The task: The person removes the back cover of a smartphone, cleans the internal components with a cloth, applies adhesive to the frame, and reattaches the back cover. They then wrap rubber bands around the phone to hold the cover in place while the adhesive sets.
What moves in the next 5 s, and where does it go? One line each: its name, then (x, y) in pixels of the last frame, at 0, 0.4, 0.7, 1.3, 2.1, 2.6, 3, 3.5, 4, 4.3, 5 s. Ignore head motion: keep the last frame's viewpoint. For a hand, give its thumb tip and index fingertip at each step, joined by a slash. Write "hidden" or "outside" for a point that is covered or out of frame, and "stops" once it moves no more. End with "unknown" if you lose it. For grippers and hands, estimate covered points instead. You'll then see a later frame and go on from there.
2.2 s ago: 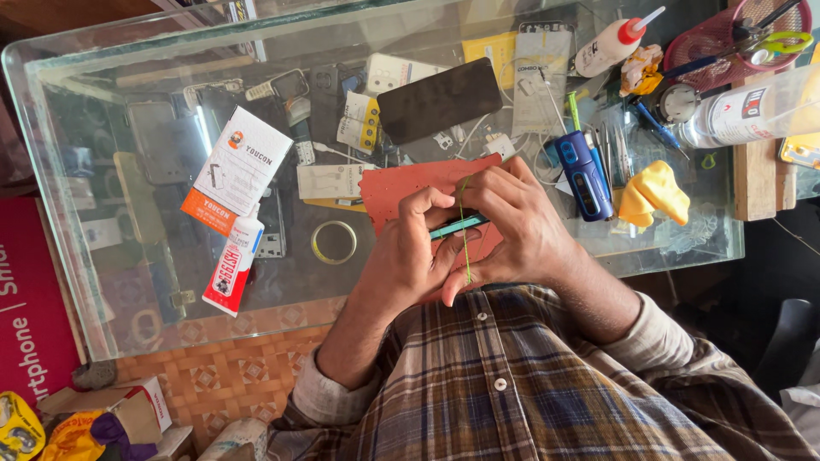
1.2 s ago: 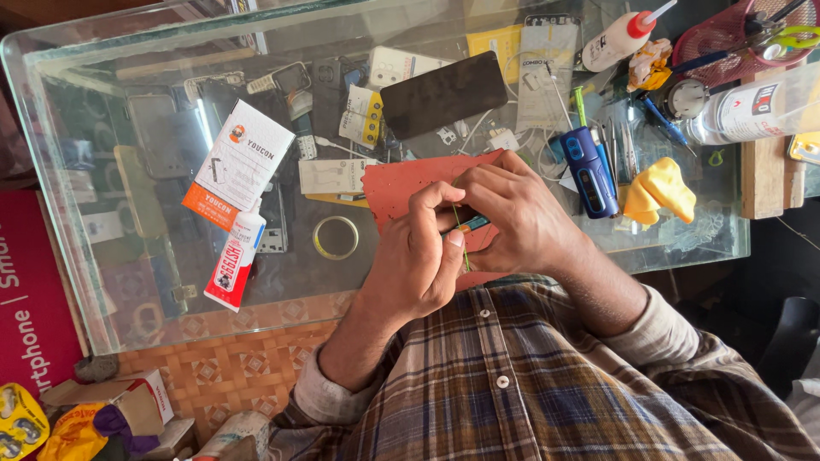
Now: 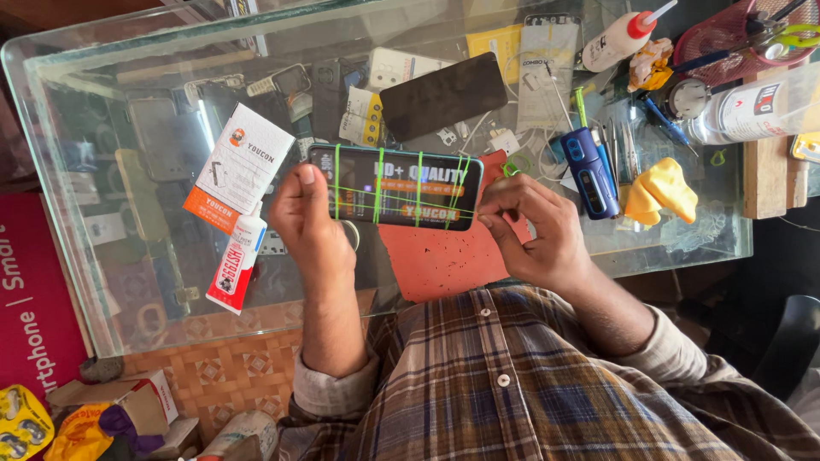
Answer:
smartphone with printed screen film: (395, 187) (409, 190) (429, 198) (438, 206) (411, 219) (430, 225) (422, 218) (390, 193) (420, 196) (426, 200) (418, 199)
green rubber band: hidden hidden hidden hidden (510, 170) (449, 214) (437, 202) (397, 204) hidden hidden hidden
left hand: (307, 167)/(325, 185) (329, 163)/(343, 182) (350, 173)/(372, 153) (349, 189)/(368, 170) (420, 201)/(414, 189) (450, 220)/(448, 184) (422, 196)/(409, 189) (318, 156)/(323, 155) (339, 180)/(375, 146) (340, 187)/(381, 158) (325, 160)/(367, 139)
right hand: (487, 215)/(493, 209) (492, 216)/(494, 193) (489, 222)/(481, 195) (492, 236)/(488, 210) (504, 202)/(502, 194) (474, 212)/(474, 208) (480, 214)/(479, 208) (473, 234)/(473, 228) (476, 237)/(466, 201) (481, 247)/(472, 204) (486, 261)/(471, 202)

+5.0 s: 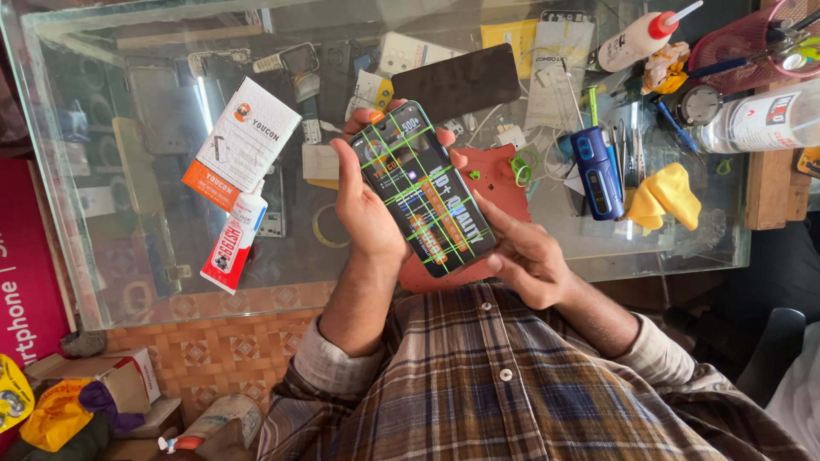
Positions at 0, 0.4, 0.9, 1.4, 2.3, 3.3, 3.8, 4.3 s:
smartphone with printed screen film: (422, 190) (434, 199) (418, 187) (419, 188) (436, 193) (436, 198) (391, 190) (420, 200)
left hand: (331, 143)/(376, 124) (359, 134)/(408, 119) (322, 183)/(361, 146) (318, 186)/(357, 151) (336, 195)/(379, 167) (340, 165)/(373, 146) (325, 175)/(355, 159) (402, 184)/(414, 161)
right hand: (485, 256)/(474, 197) (494, 239)/(489, 228) (442, 264)/(493, 184) (447, 255)/(498, 182) (443, 260)/(504, 170) (446, 257)/(507, 179) (550, 173)/(548, 161) (534, 176)/(536, 167)

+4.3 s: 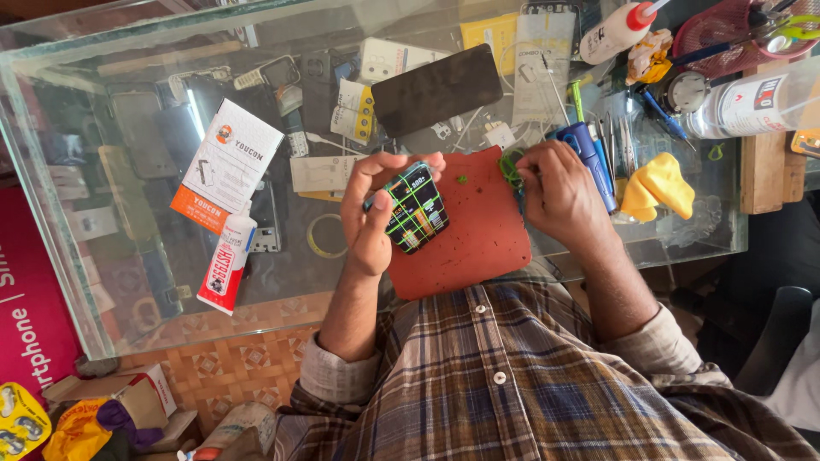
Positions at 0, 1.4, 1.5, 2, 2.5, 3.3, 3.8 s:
smartphone with printed screen film: (410, 207) (394, 185) (399, 183) (410, 183) (418, 199) (426, 215) (425, 198)
green rubber band: (515, 178) (405, 189) (408, 186) hidden hidden hidden hidden
left hand: (390, 193)/(401, 168) (323, 138)/(333, 142) (327, 137)/(339, 141) (302, 172)/(349, 140) (316, 180)/(373, 144) (327, 201)/(409, 158) (331, 160)/(374, 137)
right hand: (526, 171)/(527, 163) (478, 207)/(482, 208) (481, 204)/(483, 203) (486, 219)/(474, 189) (497, 238)/(487, 206) (497, 249)/(490, 217) (490, 264)/(491, 197)

